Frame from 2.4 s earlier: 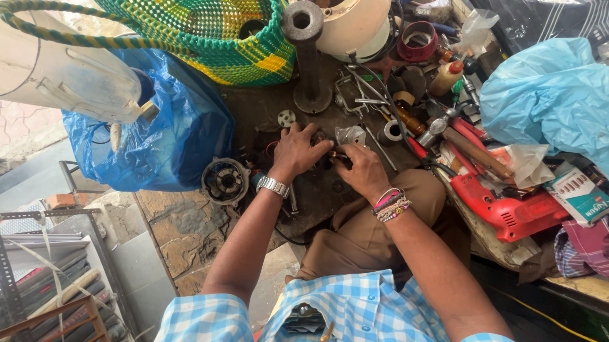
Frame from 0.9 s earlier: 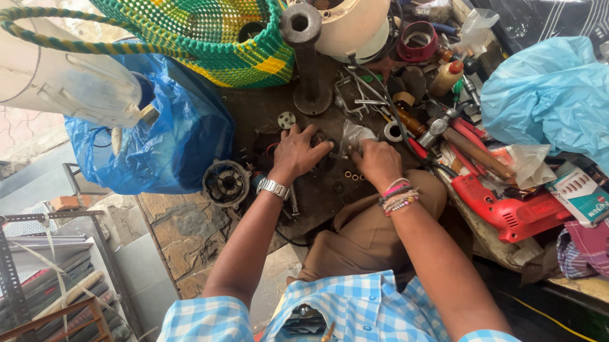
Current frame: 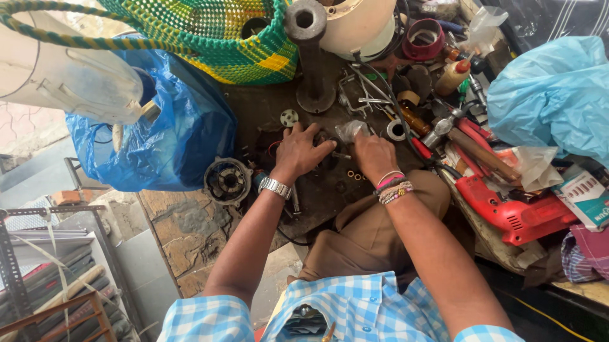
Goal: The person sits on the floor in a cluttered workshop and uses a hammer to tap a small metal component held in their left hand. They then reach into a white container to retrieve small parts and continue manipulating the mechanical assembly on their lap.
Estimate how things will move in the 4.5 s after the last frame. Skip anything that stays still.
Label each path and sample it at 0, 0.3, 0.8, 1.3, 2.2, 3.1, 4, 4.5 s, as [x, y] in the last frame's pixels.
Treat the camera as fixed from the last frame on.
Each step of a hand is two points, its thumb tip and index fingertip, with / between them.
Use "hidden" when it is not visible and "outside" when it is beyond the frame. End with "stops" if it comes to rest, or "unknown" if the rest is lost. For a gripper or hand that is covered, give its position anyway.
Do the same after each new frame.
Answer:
small clear plastic bag of parts: [351, 131] [353, 133] [353, 134] [363, 137] [360, 133] stops
small brass bushing: hidden hidden [357, 145] [361, 144] [368, 140] [354, 158] [339, 154] [336, 154]
right hand: [360, 145]/[360, 138] [357, 152]/[364, 134] [354, 150]/[363, 138] [351, 144]/[365, 141] [356, 144]/[365, 140] [350, 161]/[355, 149] [336, 161]/[340, 150] [337, 161]/[340, 149]

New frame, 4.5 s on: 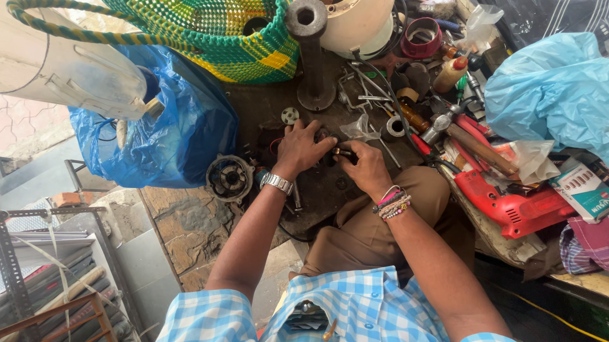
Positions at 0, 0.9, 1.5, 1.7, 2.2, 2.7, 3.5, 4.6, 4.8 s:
small clear plastic bag of parts: [359, 129] [359, 129] [359, 129] [356, 130] [356, 131] [359, 141] [359, 133] [369, 117] [361, 113]
small brass bushing: [337, 150] [341, 151] [365, 160] stops
right hand: [338, 157]/[340, 145] [342, 157]/[345, 145] [379, 155]/[379, 147] [374, 136]/[370, 130] [358, 138]/[366, 140] [369, 142]/[369, 149] [361, 139]/[367, 130] [379, 132]/[376, 117] [375, 125]/[370, 113]

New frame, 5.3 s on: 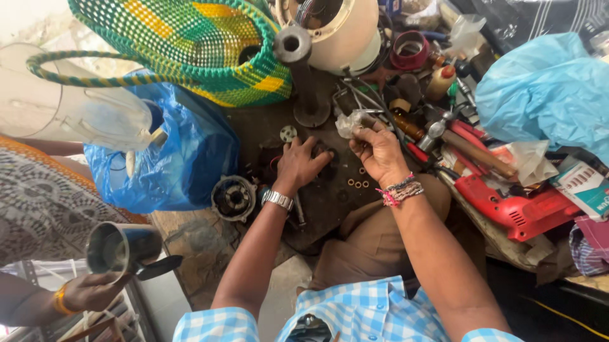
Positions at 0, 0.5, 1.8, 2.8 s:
small clear plastic bag of parts: [351, 123] [349, 121] [352, 133] [336, 120]
right hand: [358, 129]/[360, 121] [361, 130]/[361, 126] [375, 132]/[372, 130] [370, 166]/[366, 156]

